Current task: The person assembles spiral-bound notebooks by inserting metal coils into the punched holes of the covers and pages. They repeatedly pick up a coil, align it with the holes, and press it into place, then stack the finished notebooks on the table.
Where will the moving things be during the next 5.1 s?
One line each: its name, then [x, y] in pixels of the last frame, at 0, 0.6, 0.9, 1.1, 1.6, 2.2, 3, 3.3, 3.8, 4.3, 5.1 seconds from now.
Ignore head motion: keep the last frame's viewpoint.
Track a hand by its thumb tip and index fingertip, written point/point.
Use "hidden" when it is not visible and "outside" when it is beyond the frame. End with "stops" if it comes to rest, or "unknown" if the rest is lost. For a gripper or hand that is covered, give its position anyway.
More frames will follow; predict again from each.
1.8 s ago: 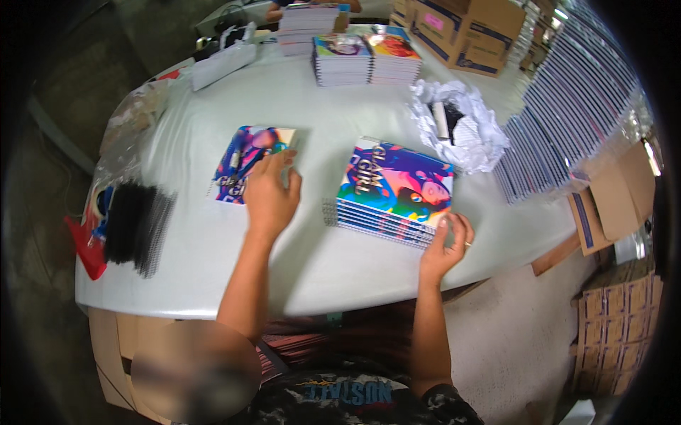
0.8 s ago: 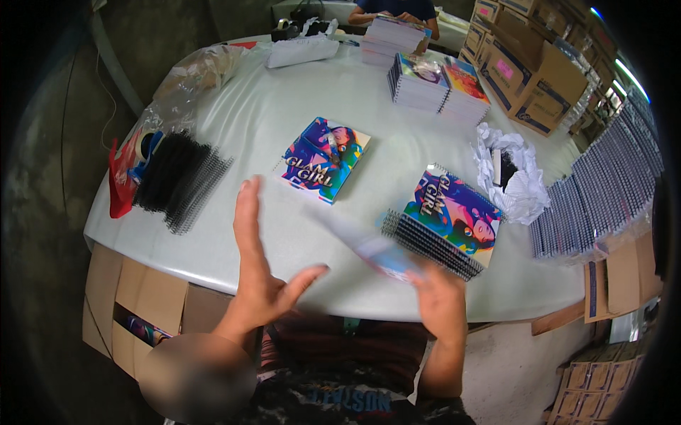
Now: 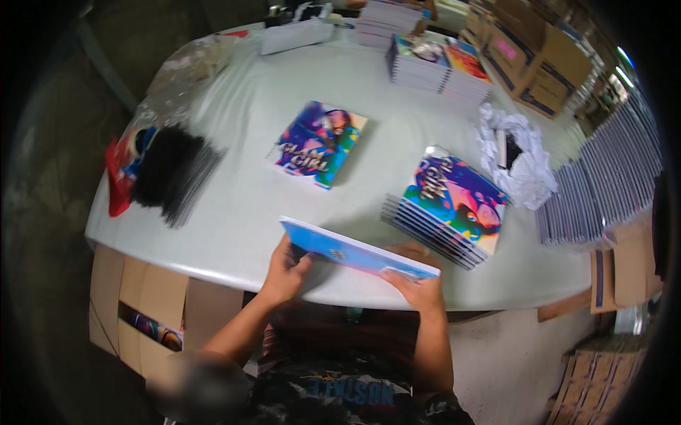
Glam Girl notebook with blue-pink back: [360, 252] [362, 254] [367, 250] [372, 250] [372, 249] [372, 253] [359, 267] [357, 269] [351, 282] [338, 289] [344, 289]
black spiral coil: hidden [199, 181] [200, 170] [247, 213] [310, 206] [239, 173] [238, 172] [301, 222] [264, 216] [290, 245] [270, 231]
left hand: [313, 256]/[312, 231] [183, 209]/[177, 205] [176, 188]/[182, 177] [212, 188]/[223, 179] [299, 202]/[295, 223] [302, 223]/[305, 207] [296, 224]/[299, 209] [314, 228]/[316, 181] [314, 307]/[302, 245] [320, 291]/[278, 208] [320, 323]/[308, 268]
right hand: [385, 270]/[389, 252] [399, 269]/[401, 252] [403, 265]/[407, 248] [407, 263]/[411, 246] [405, 266]/[407, 249] [403, 271]/[401, 257] [387, 282]/[384, 263] [390, 281]/[384, 267] [366, 299]/[367, 281] stops

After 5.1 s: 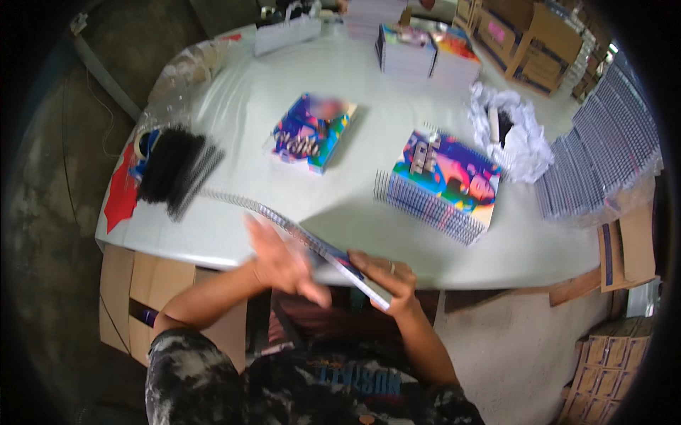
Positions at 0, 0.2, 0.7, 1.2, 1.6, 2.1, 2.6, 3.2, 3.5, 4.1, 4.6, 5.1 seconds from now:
Glam Girl notebook with blue-pink back: [335, 262] [341, 258] [340, 256] [326, 233] [325, 242] [321, 227] [351, 274] [357, 270] [441, 200] [449, 170] stops
Glam Girl notebook with blue-pink back: [313, 130] [313, 130] [313, 130] [313, 130] [313, 130] [313, 130] [313, 130] [313, 130] [313, 130] [313, 130] [314, 124] [321, 107]
black spiral coil: [261, 209] [275, 204] [245, 186] [283, 212] [329, 260] [312, 225] [380, 243] [377, 250] [456, 263] [466, 142] stops
left hand: [316, 300]/[295, 240] [337, 299]/[326, 236] [354, 289]/[349, 233] [349, 315]/[350, 269] [348, 304]/[329, 221] [365, 320]/[350, 264] [346, 236]/[351, 232] [343, 245]/[347, 243] [368, 197]/[341, 143] [399, 162]/[395, 160] [326, 155]/[326, 132] [267, 134]/[281, 127]
right hand: [354, 276]/[354, 258] [356, 270]/[357, 248] [361, 262]/[354, 242] [348, 271]/[340, 249] [344, 272]/[334, 244] [342, 273]/[341, 240] [359, 245]/[364, 233] [359, 253]/[370, 242] [497, 228]/[514, 212] [480, 219]/[491, 210] [484, 231]/[505, 224] [395, 208]/[397, 187]

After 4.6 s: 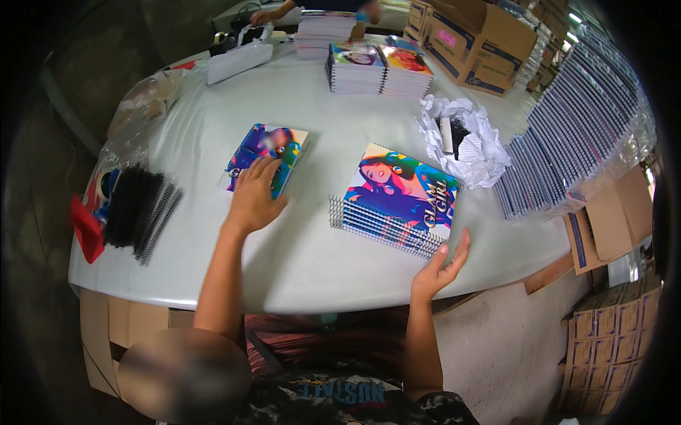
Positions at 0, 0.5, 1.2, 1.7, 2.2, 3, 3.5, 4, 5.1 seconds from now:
Glam Girl notebook with blue-pink back: [266, 157] [269, 143] [314, 258] [323, 250] [315, 253] [319, 242] [321, 246] [316, 252] [285, 294]
black spiral coil: hidden hidden hidden hidden [150, 222] [250, 213] [220, 215] [252, 220] [185, 238]
left hand: [280, 188]/[279, 164] [220, 177]/[233, 168] [268, 259]/[260, 237] [182, 245]/[176, 236] [136, 232]/[129, 228] [243, 223]/[245, 228] [244, 223]/[245, 203] [248, 228]/[252, 205] [261, 310]/[208, 255]
right hand: [444, 245]/[465, 234] [350, 238]/[351, 216] [347, 258]/[357, 250] [352, 265]/[348, 251] [354, 264]/[350, 246] [357, 254]/[354, 236] [355, 260]/[350, 245] [351, 266]/[340, 251] [316, 304]/[308, 287]

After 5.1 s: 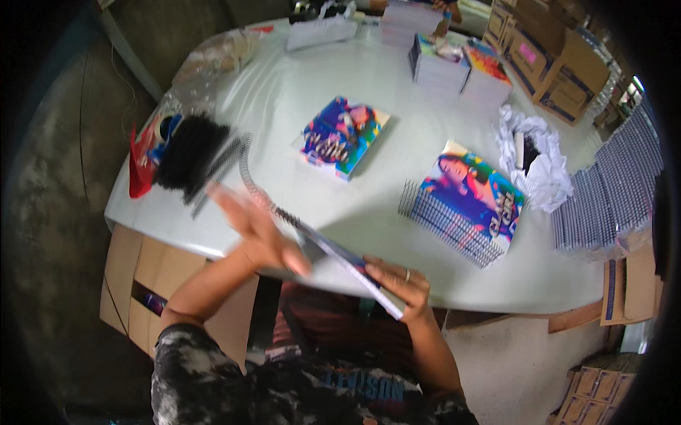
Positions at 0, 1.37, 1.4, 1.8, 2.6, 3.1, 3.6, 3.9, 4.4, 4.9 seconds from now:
Glam Girl notebook with blue-pink back: [346, 268] [367, 255] [366, 261] [358, 271] [344, 264] [352, 250] [348, 257] [353, 260] [349, 220] [363, 288]
black spiral coil: [253, 188] [295, 187] [293, 189] [276, 201] [291, 220] [305, 207] [274, 186] [282, 186] [343, 225] [395, 264]
left hand: [313, 279]/[277, 211] [337, 211]/[300, 146] [331, 221]/[296, 148] [325, 287]/[307, 219] [326, 301]/[300, 236] [344, 314]/[359, 280] [359, 300]/[350, 223] [369, 306]/[365, 232] [373, 325]/[351, 251] [347, 252]/[354, 239]
right hand: [373, 285]/[370, 266] [391, 273]/[392, 254] [386, 278]/[388, 259] [378, 289]/[380, 273] [362, 287]/[362, 268] [363, 276]/[366, 254] [356, 273]/[358, 250] [358, 276]/[360, 246] [345, 286]/[364, 247] [364, 262]/[368, 256]

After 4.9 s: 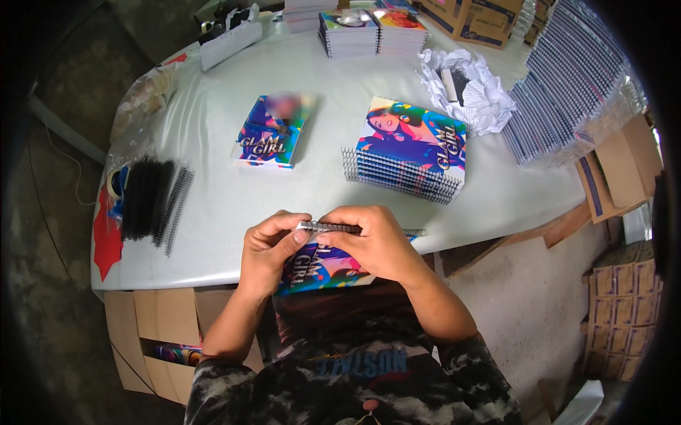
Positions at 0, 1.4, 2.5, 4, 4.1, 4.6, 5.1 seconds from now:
Glam Girl notebook with blue-pink back: [330, 261] [420, 129] [416, 134] stops
Glam Girl notebook with blue-pink back: [275, 130] [275, 130] [275, 130] [301, 234] [327, 224] [335, 222] [335, 216]
black spiral coil: [351, 228] [423, 97] [425, 104] [418, 102] stops
left hand: [303, 233]/[305, 220] [368, 130]/[367, 119] [348, 149]/[351, 160] [269, 229]/[263, 215] [264, 227]/[262, 219] [249, 230]/[246, 215] [164, 220]/[165, 215]
right hand: [321, 237]/[325, 231] [462, 173]/[465, 162] [460, 174]/[460, 161] [351, 222]/[354, 212] [372, 221]/[378, 201] [362, 224]/[352, 208] [364, 218]/[357, 202]

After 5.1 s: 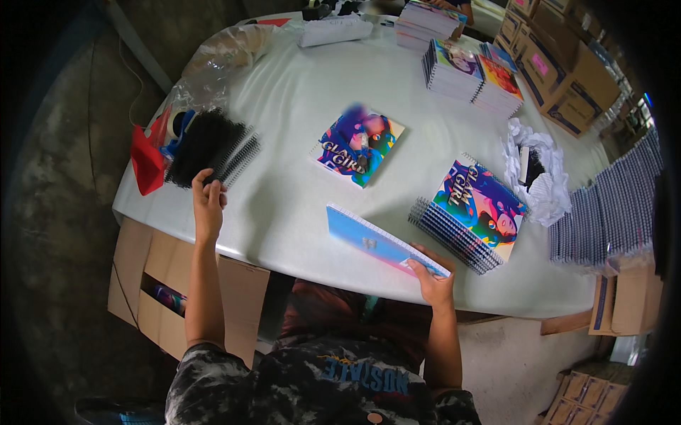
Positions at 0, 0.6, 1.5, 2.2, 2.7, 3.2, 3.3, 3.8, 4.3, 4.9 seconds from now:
Glam Girl notebook with blue-pink back: [383, 244] [403, 241] [396, 247] [385, 255] [366, 268] [374, 277] [360, 279] [368, 265] [374, 267] [374, 266]
black spiral coil: [229, 165] [348, 199] [350, 198] [345, 210] [319, 216] [307, 205] [294, 209] [320, 213] [329, 208] [329, 205]
left hand: [221, 183]/[222, 177] [338, 203]/[335, 211] [341, 204]/[351, 189] [328, 216]/[337, 205] [337, 262]/[309, 183] [334, 285]/[322, 230] [326, 268]/[275, 184] [339, 312]/[331, 247] [358, 300]/[363, 247] [366, 294]/[361, 226]
right hand: [412, 261]/[412, 246] [426, 261]/[430, 245] [421, 267]/[421, 252] [403, 273]/[405, 256] [387, 290]/[393, 270] [385, 294]/[392, 277] [376, 299]/[379, 281] [384, 288]/[392, 269] [380, 280]/[386, 262] [375, 275]/[381, 256]

